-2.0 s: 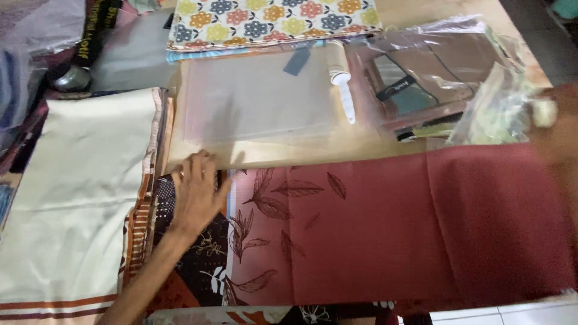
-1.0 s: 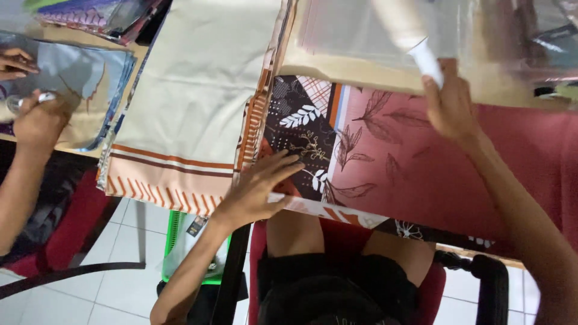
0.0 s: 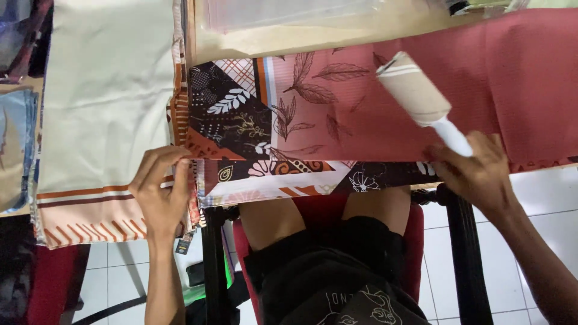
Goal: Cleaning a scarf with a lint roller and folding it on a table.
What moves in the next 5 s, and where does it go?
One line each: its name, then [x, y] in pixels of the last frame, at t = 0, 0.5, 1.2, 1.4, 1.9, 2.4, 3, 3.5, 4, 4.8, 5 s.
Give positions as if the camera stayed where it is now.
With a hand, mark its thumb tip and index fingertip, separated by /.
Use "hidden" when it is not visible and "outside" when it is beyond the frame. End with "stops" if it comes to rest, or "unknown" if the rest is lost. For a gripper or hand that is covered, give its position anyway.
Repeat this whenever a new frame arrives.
white-handled lint roller: [423, 101] [551, 90] [558, 117] [549, 118] [554, 81] outside [502, 28] [516, 14] [413, 10] [419, 45] [344, 89]
dusty red scarf with leaf print: [406, 108] [407, 123] [414, 128] [415, 126] [412, 127] [419, 126] [423, 122] [424, 118] [420, 114] stops
left hand: [185, 157]/[189, 154] [195, 199]/[198, 191] [202, 206]/[206, 197] [202, 206]/[207, 198] [240, 150]/[223, 106] [236, 75]/[228, 75] [225, 66]/[222, 74] [224, 64]/[217, 71] [255, 69]/[243, 52] [289, 104]/[275, 68] [289, 105]/[274, 68]
right hand: [431, 157]/[433, 149] [544, 147]/[525, 133] [547, 168]/[533, 155] [543, 177]/[529, 156] [519, 158]/[502, 143] [453, 60]/[466, 37] [528, 34]/[522, 15] [544, 27]/[545, 26] [413, 64]/[433, 32] [421, 96]/[428, 76] [366, 127]/[354, 118]

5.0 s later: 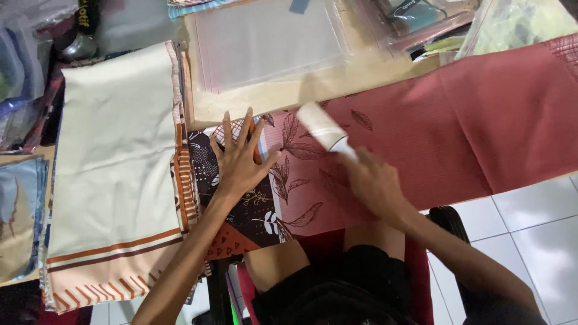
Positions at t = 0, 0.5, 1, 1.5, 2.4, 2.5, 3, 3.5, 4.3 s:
white-handled lint roller: [329, 134] [371, 126] [356, 126] [227, 111] [227, 114] [228, 128] [225, 151] [230, 96] [237, 170]
left hand: [281, 153]/[264, 121] [286, 177]/[269, 142] [274, 211]/[264, 174] [284, 226]/[277, 191] [264, 220]/[245, 186] [264, 220]/[245, 186] [266, 222]/[247, 187] [221, 149]/[233, 145] [213, 117]/[223, 110]
right hand: [353, 164]/[342, 156] [383, 166]/[382, 165] [373, 159]/[373, 140] [256, 126]/[248, 115] [258, 125]/[247, 117] [257, 132]/[247, 127] [254, 143]/[245, 136] [264, 116]/[257, 104] [272, 177]/[257, 168]

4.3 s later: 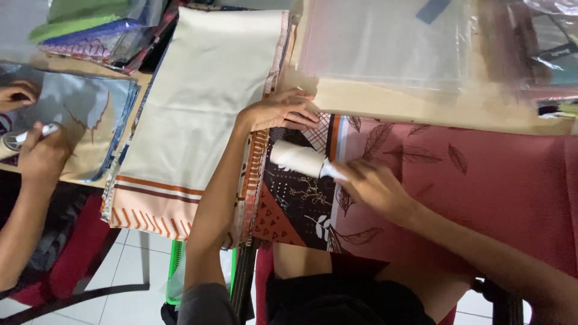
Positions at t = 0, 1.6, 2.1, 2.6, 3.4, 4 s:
white-handled lint roller: [309, 162] [366, 242] [556, 276] [497, 248] [436, 186] [404, 153]
left hand: [307, 103]/[316, 99] [324, 219]/[318, 182] [320, 221]/[314, 183] [322, 221]/[317, 184] [364, 181]/[365, 141] [359, 149]/[361, 114]
right hand: [340, 182]/[329, 168] [382, 298]/[365, 295] [516, 308]/[496, 303] [489, 296]/[470, 284] [438, 236]/[427, 219] [414, 193]/[408, 187]

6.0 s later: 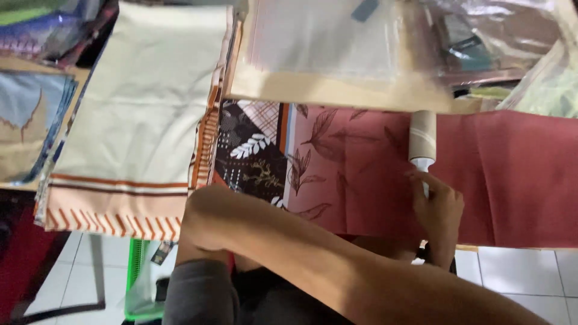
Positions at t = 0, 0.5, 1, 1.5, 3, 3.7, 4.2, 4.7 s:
white-handled lint roller: [423, 149] [395, 136] [449, 139] [417, 135] [419, 210] [358, 144] [441, 133] [456, 120]
right hand: [413, 179]/[410, 176] [385, 170]/[382, 163] [439, 169]/[435, 162] [418, 168]/[412, 162] [410, 258]/[400, 250] [368, 182]/[359, 178] [430, 175]/[426, 166] [440, 153]/[457, 147]

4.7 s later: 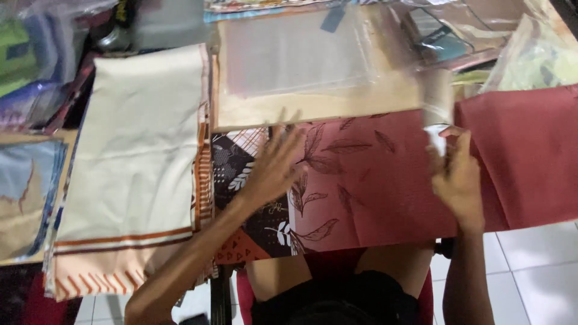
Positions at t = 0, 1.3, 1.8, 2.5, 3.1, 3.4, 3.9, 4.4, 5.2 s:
white-handled lint roller: [437, 113] [248, 172] [239, 117] [240, 147] [250, 134] [280, 152] [420, 130] [408, 135] [451, 136]
left hand: [306, 165]/[305, 123] [328, 260]/[337, 213] [287, 231]/[290, 205] [290, 234]/[290, 203] [256, 188]/[247, 163] [254, 139]/[249, 135] [261, 142]/[253, 131] [267, 146]/[254, 129] [266, 140]/[255, 127]
right hand: [429, 146]/[444, 137] [279, 162]/[270, 157] [267, 127]/[262, 116] [272, 143]/[261, 137] [294, 163]/[278, 153] [289, 190]/[284, 187] [412, 155]/[406, 147] [412, 161]/[400, 161] [441, 160]/[435, 153]

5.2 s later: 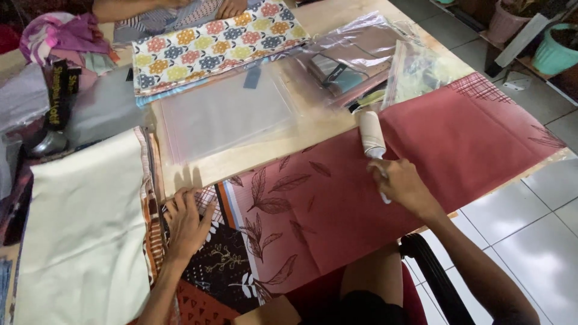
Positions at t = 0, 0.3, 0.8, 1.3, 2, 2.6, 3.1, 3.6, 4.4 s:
white-handled lint roller: [374, 149] [305, 176] [323, 160] [351, 145] [165, 160] [157, 166] [143, 155] [74, 178] [209, 113]
dusty red scarf with leaf print: [359, 194] [359, 194] [359, 194] [359, 194] [340, 192] [331, 196] [328, 201] [288, 212] [344, 188]
left hand: [213, 200]/[201, 190] [212, 201]/[202, 194] [215, 202]/[202, 192] [191, 201]/[184, 185] [178, 197]/[163, 188] [173, 205]/[158, 193] [189, 280]/[177, 269] [131, 308]/outside [271, 238]/[279, 215]
right hand: [373, 172]/[367, 167] [323, 202]/[319, 203] [348, 188]/[330, 183] [355, 164]/[352, 160] [191, 187]/[185, 178] [180, 195]/[176, 189] [175, 190]/[167, 185] [110, 216]/[110, 212] [214, 147]/[217, 135]

